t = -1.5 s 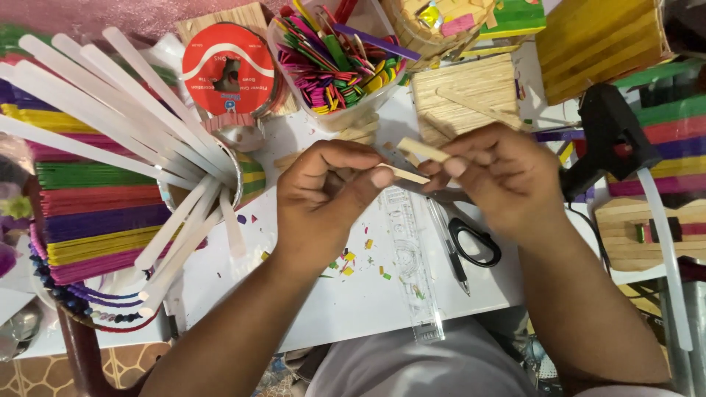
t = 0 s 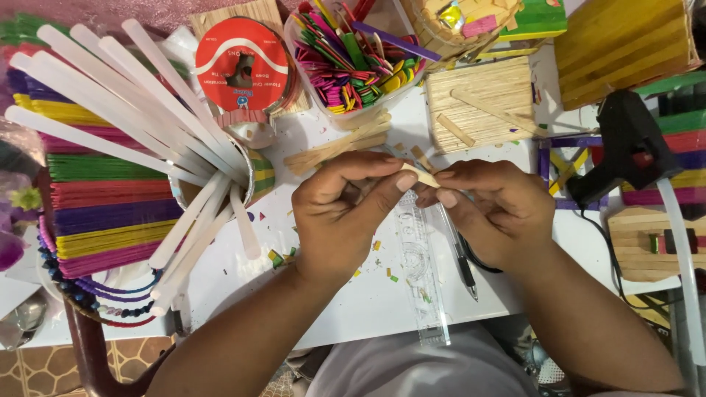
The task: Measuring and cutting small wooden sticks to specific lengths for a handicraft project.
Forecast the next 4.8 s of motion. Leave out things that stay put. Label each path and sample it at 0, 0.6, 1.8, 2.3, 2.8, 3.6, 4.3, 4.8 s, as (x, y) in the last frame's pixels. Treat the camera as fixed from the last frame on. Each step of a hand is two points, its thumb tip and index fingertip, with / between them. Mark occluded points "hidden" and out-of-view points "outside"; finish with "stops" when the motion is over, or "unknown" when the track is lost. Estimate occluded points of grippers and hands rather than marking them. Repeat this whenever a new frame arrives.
black-handled scissors: (455, 212) (455, 212) (455, 212) (455, 212) (455, 212) (483, 220) (479, 236) (469, 225)
short wooden stick piece: (417, 174) (427, 179) (436, 188) (441, 194) (439, 186) (414, 164) (441, 195) (438, 195)
short wooden stick piece: (424, 176) (432, 181) (439, 188) (446, 194) (444, 184) (413, 162) (441, 194) (438, 194)
left hand: (407, 184)/(393, 171) (414, 189)/(406, 178) (434, 194)/(433, 182) (425, 198)/(428, 193) (427, 198)/(435, 181) (396, 186)/(397, 161) (428, 208)/(434, 193) (429, 206)/(436, 189)
right hand: (442, 199)/(444, 182) (449, 197)/(448, 186) (450, 197)/(448, 189) (447, 201)/(443, 185) (496, 199)/(493, 188) (503, 273)/(498, 206) (476, 297)/(461, 234) (476, 289)/(456, 229)

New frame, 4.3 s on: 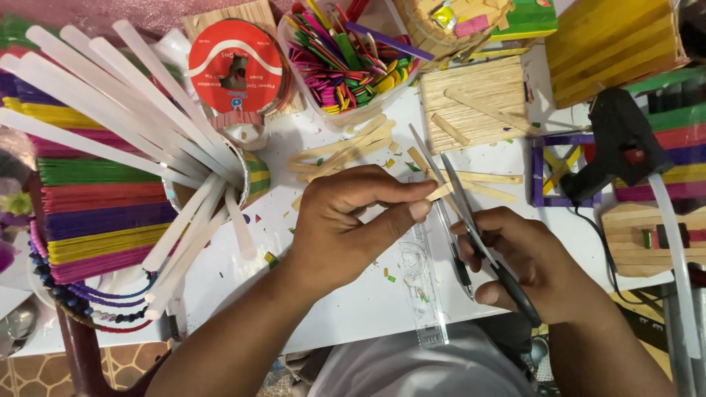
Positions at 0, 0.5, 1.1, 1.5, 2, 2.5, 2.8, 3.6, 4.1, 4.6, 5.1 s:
black-handled scissors: (477, 234) (464, 223) (461, 221) (459, 220) (461, 219) (457, 247) (445, 232) stops
short wooden stick piece: (438, 193) (435, 194) (435, 193) (435, 192) (436, 192) (438, 230) (446, 216) (451, 214) (432, 206) (462, 130) (453, 129)
short wooden stick piece: (438, 192) (435, 192) (435, 192) (435, 191) (436, 191) (440, 230) (448, 215) (453, 213) (441, 206) (465, 131) (456, 130)
left hand: (425, 207)/(431, 191) (426, 204)/(433, 188) (425, 202)/(432, 192) (428, 202)/(434, 189) (430, 201)/(432, 186) (425, 237)/(432, 219) (434, 224)/(442, 208) (438, 223)/(446, 210) (434, 217)/(432, 192) (409, 178)/(406, 152) (414, 186)/(414, 169)
right hand: (475, 295)/(458, 233) (474, 287)/(453, 228) (476, 287)/(453, 228) (472, 281)/(453, 230) (458, 276)/(457, 227) (471, 261)/(460, 209) (458, 248)/(464, 217) (473, 257)/(475, 216) (449, 220)/(447, 201) (478, 142)/(482, 129) (468, 143)/(472, 134)

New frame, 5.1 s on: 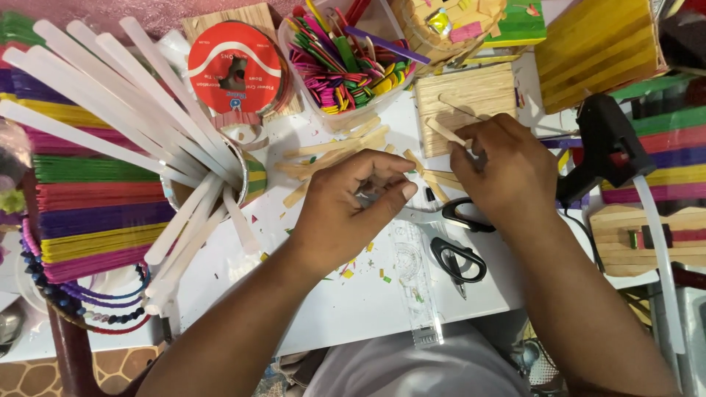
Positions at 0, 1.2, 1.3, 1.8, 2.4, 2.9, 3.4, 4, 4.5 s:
short wooden stick piece: (447, 132) (420, 185) (423, 191) (429, 190) (433, 194) (430, 191) (433, 196) (458, 135) (456, 129)
short wooden stick piece: (449, 133) (418, 183) (421, 190) (427, 189) (432, 194) (429, 192) (431, 198) (457, 136) (458, 131)
short wooden stick piece: hidden (421, 188) (424, 193) (429, 192) (432, 196) (429, 193) (432, 198) (456, 134) (457, 129)
left hand: (410, 187)/(410, 170) (411, 185)/(408, 153) (414, 190)/(414, 162) (429, 205)/(423, 176) (434, 206)/(426, 187) (428, 200)/(424, 184) (434, 206)/(427, 192) (418, 187)/(412, 136) (422, 184)/(427, 166)
right hand: (461, 147)/(465, 138) (434, 218)/(436, 196) (437, 220)/(436, 202) (432, 220)/(435, 210) (434, 221)/(436, 209) (434, 211)/(437, 199) (434, 214)/(438, 201) (471, 151)/(469, 129) (471, 138)/(467, 126)

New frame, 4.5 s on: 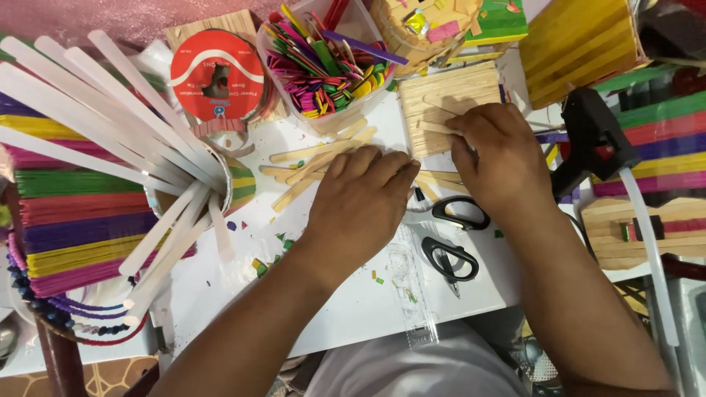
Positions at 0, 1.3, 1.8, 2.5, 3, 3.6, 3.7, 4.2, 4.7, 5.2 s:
short wooden stick piece: (445, 129) (448, 124) (414, 182) (420, 187) (427, 193) (425, 197) (427, 198) (434, 192) (428, 195) (423, 188)
long plain wooden stick: (441, 183) (425, 195) (415, 175) (419, 183) (426, 189) (426, 193) (427, 194) (434, 190) (430, 192) (428, 185)
left hand: (409, 184)/(414, 165) (374, 199)/(377, 189) (379, 183)/(389, 175) (402, 189)/(413, 177) (408, 206)/(415, 189) (409, 203)/(419, 189) (411, 205)/(418, 189) (425, 216)/(429, 186) (419, 198)/(419, 193) (403, 190)/(401, 186)
right hand: (457, 136)/(452, 124) (459, 137)/(460, 126) (428, 179)/(424, 173) (430, 184)/(425, 176) (427, 191)/(431, 179) (431, 192)/(431, 184) (432, 191)/(433, 184) (435, 188)/(438, 179) (428, 202)/(433, 188) (433, 192)/(441, 183)

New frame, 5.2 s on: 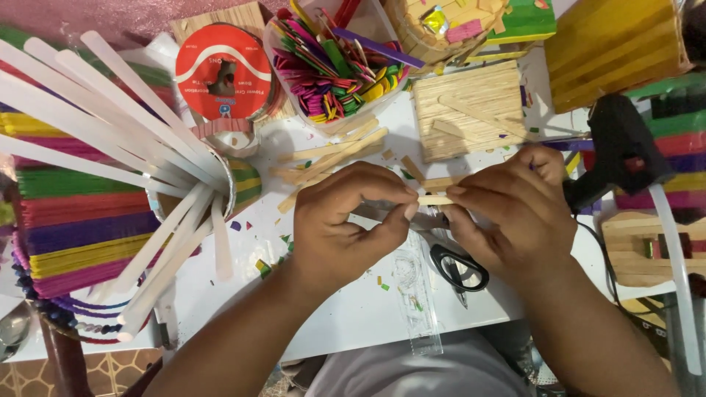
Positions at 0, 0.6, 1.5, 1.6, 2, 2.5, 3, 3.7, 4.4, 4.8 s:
short wooden stick piece: (435, 201) (437, 208) (434, 215) (429, 213) (433, 211) (432, 212) (436, 213) (441, 219) (433, 211) (436, 208)
long plain wooden stick: (440, 201) (439, 208) (436, 216) (435, 216) (437, 214) (437, 216) (439, 215) (443, 221) (440, 212) (441, 210)
left hand: (413, 204)/(410, 200) (421, 210)/(426, 207) (430, 226)/(417, 211) (428, 222)/(415, 201) (426, 219)/(413, 209) (432, 221)/(417, 205) (430, 221)/(416, 211) (429, 230)/(425, 224) (434, 219)/(423, 201) (427, 217)/(417, 206)
right hand: (444, 203)/(453, 195) (432, 212)/(440, 199) (444, 232)/(445, 216) (446, 232)/(447, 218) (449, 227)/(451, 215) (449, 229)/(447, 211) (451, 228)/(447, 210) (453, 231)/(449, 217) (451, 222)/(449, 208) (448, 220)/(445, 205)

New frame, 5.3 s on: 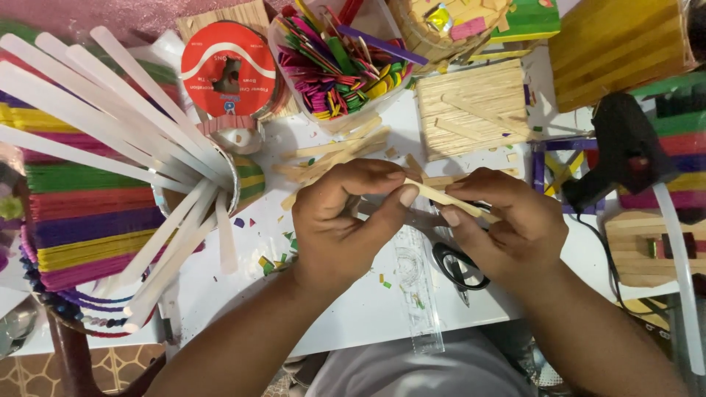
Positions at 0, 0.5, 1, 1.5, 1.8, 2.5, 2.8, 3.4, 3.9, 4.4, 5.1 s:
short wooden stick piece: (429, 192) (425, 195) (414, 206) (402, 217) (414, 210) (406, 213) (409, 209) (413, 208) (415, 204) (417, 203) (420, 212)
long plain wooden stick: (461, 205) (456, 201) (455, 203) (453, 205) (463, 192) (430, 154) (424, 153) (423, 155) (396, 158) (399, 160) (412, 168)
left hand: (409, 193)/(393, 188) (415, 198)/(404, 177) (406, 198)/(396, 223) (417, 217)/(416, 216) (412, 211)/(410, 217) (405, 196)/(409, 192) (406, 193)/(409, 190) (413, 195)/(411, 188) (413, 195)/(400, 192) (418, 201)/(402, 198) (421, 206)/(410, 202)
right hand: (447, 212)/(456, 191) (448, 203)/(447, 197) (431, 203)/(430, 209) (527, 242)/(566, 184) (454, 258)/(453, 222) (409, 255)/(418, 228) (397, 235)/(414, 219) (411, 239)/(415, 224) (426, 231)/(428, 216) (426, 230)/(433, 224) (421, 250)/(424, 238)

